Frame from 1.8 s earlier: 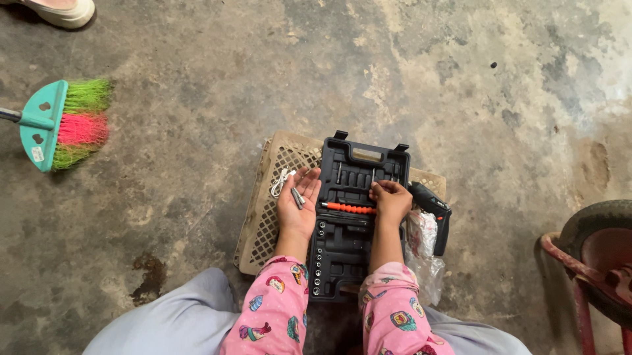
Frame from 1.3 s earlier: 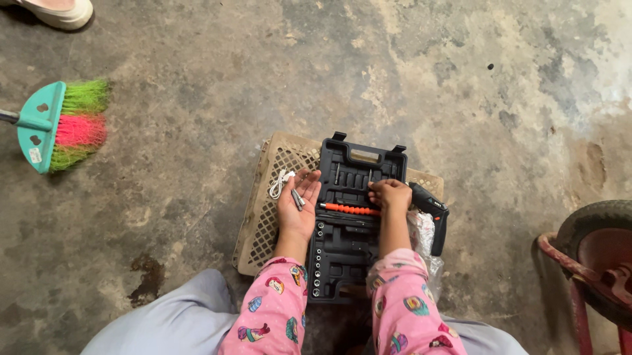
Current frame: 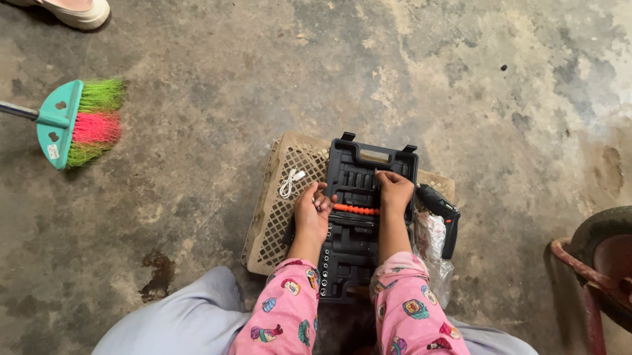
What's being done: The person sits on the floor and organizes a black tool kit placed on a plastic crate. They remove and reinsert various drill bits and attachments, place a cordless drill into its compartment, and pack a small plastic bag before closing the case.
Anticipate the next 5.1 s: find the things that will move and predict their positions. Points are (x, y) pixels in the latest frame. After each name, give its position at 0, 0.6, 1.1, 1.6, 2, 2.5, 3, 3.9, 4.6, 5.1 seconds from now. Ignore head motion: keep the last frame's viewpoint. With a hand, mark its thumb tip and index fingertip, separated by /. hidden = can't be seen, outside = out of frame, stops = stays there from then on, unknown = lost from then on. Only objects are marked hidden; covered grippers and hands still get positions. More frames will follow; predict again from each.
thick silver socket adapter: hidden hidden (318, 203) (319, 197) (352, 178) (347, 178) stops
dark screwdriver bit: hidden hidden hidden hidden (310, 207) (311, 209) (309, 206) (356, 176) (355, 174) (366, 171)
left hand: (314, 183)/(322, 187) (313, 184)/(321, 187) (308, 183)/(326, 179) (298, 177)/(331, 169) (305, 184)/(315, 186) (307, 185)/(315, 188) (299, 185)/(315, 182) (290, 180)/(316, 169) stops
right hand: (379, 172)/(380, 172) (371, 179)/(377, 183) (371, 180)/(381, 185) (327, 205)/(327, 199) (351, 181)/(353, 183) (348, 181)/(355, 183) (345, 183)/(353, 189) (358, 178)/(362, 178) (356, 178)/(362, 180) (367, 169)/(367, 175)

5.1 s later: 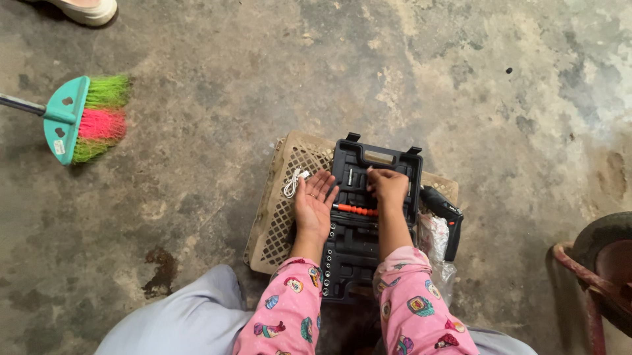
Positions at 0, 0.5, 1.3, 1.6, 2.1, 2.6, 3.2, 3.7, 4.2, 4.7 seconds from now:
left hand: (298, 179)/(321, 171) (297, 178)/(320, 171) (300, 182)/(319, 179) (322, 186)/(325, 183) (341, 199)/(344, 191) stops
right hand: (370, 168)/(370, 174) (366, 178)/(372, 185) (402, 183)/(397, 192) (438, 199)/(433, 201) (380, 177)/(382, 171) (381, 173)/(380, 174) (368, 170)/(374, 174) (380, 172)/(383, 176) (377, 180)/(383, 181) (377, 180)/(386, 185)

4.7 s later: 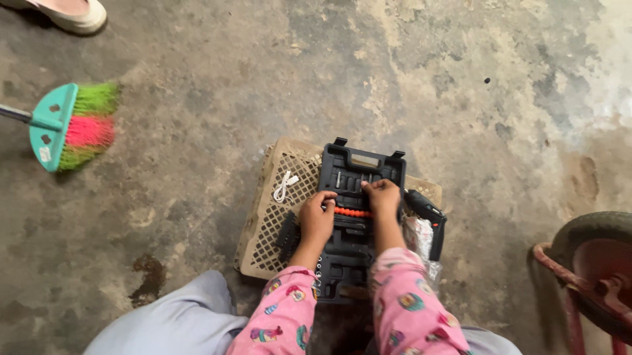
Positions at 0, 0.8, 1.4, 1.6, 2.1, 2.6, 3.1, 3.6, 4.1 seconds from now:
orange flexible shaft: (354, 213) (354, 213) (354, 213) (354, 213) (354, 213) (354, 213) (354, 213) (356, 215) (373, 205)
black bit holder strips: (287, 235) (287, 235) (287, 235) (287, 235) (287, 235) (287, 235) (289, 228) stops
left hand: (332, 200)/(334, 195) (333, 199)/(334, 195) (332, 199)/(333, 195) (329, 199)/(331, 196) (329, 198)/(329, 195) (318, 208)/(316, 195) (304, 198)/(302, 191) (293, 223)/(291, 213) (293, 226)/(288, 214)
right hand: (365, 183)/(374, 188) (355, 178)/(361, 175) (353, 186)/(369, 194) (351, 184)/(366, 194) (351, 184)/(360, 190) (393, 178)/(393, 188) (409, 250)/(420, 247) (388, 220)/(388, 212) (404, 197)/(399, 204)

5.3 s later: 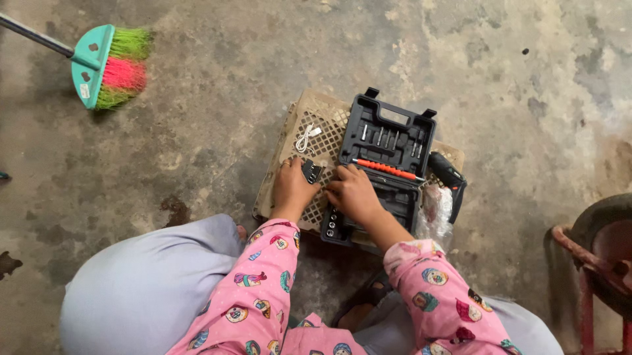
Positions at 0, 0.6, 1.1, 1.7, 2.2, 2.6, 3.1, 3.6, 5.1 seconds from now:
beige plastic crate: (357, 176) (357, 176) (357, 176) (357, 176) (368, 176) (378, 174) (408, 197) (400, 171) (400, 171)
black cordless drill: (451, 177) (451, 177) (451, 177) (451, 177) (457, 179) (467, 175) (522, 206) (493, 195) (492, 197)
black bit holder strips: (310, 172) (303, 167) (301, 161) (262, 159) (279, 154) (295, 154) (344, 170) (284, 160) (315, 145)
long dark drill bit: hidden hidden (396, 133) (392, 135) (444, 139) stops
left hand: (317, 185)/(302, 163) (305, 172)/(297, 162) (308, 175)/(297, 162) (261, 146)/(253, 146) (286, 157)/(280, 158) (302, 157)/(298, 158) (352, 176)/(347, 170) (302, 167)/(286, 162) (305, 152)/(304, 147)
right hand: (328, 194)/(330, 190) (315, 190)/(324, 190) (401, 145)/(406, 141) (404, 144)/(406, 134) (472, 182)/(458, 197) (475, 170)/(457, 179) (533, 197)/(505, 208) (500, 193)/(480, 203) (501, 204)/(490, 210)

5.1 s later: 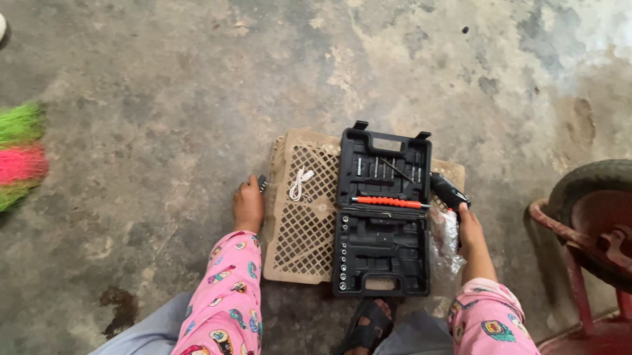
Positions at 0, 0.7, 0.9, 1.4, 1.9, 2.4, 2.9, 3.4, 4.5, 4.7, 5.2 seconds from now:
black cordless drill: (453, 196) (448, 198) (439, 195) (416, 199) (413, 209) stops
black bit holder strips: (262, 184) (240, 175) (203, 150) (299, 173) (302, 203) (275, 205) (265, 198) (266, 195) (264, 198) (265, 197) (285, 201)
silver screwdriver bit: hidden hidden hidden hidden (320, 208) (323, 185) (325, 169) (324, 169) (320, 170) (321, 170) hidden
left hand: (255, 190)/(253, 184) (245, 182)/(234, 170) (223, 150)/(203, 143) (319, 177)/(304, 166) (323, 211)/(311, 187) (287, 194)/(282, 182) (279, 191)/(274, 188) (281, 190)/(276, 187) (280, 195)/(275, 191) (282, 195)/(276, 191) (307, 204)/(278, 191)
right hand: (463, 203)/(454, 208) (456, 200)/(449, 205) (447, 203)/(442, 207) (420, 206)/(428, 202) (329, 224)/(331, 206) (340, 218)/(332, 197) (321, 178)/(329, 171) (329, 186)/(333, 176) (321, 190)/(322, 173) (320, 198)/(323, 169) (324, 165)/(332, 167)

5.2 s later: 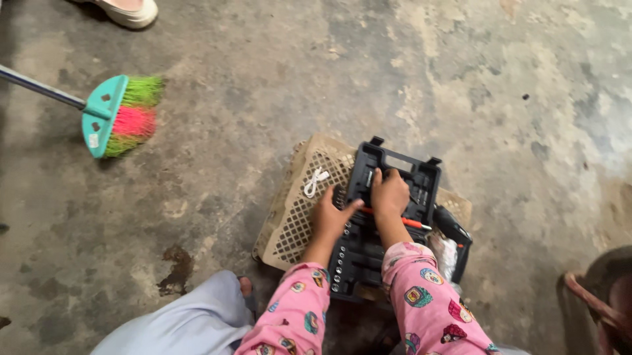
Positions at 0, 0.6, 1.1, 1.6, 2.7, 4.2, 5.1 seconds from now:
beige plastic crate: (360, 219) (360, 219) (370, 220) (378, 231) stops
black cordless drill: (456, 231) (456, 231) (456, 231) (456, 231) (456, 231) (456, 231) (511, 230)
black bit holder strips: (339, 195) (340, 195) (276, 181) (270, 175) (343, 212) (345, 203) (338, 204)
left hand: (358, 202)/(334, 186) (356, 202)/(336, 188) (281, 188)/(277, 188) (284, 176)/(274, 179) (335, 199)/(349, 185) (332, 181)/(340, 186) (323, 176)/(329, 184)
right hand: (379, 173)/(384, 177) (384, 174)/(390, 178) (470, 246)/(461, 242) (491, 221)/(486, 216) (372, 212)/(367, 207) (468, 233)/(475, 229) (515, 236)/(527, 223)

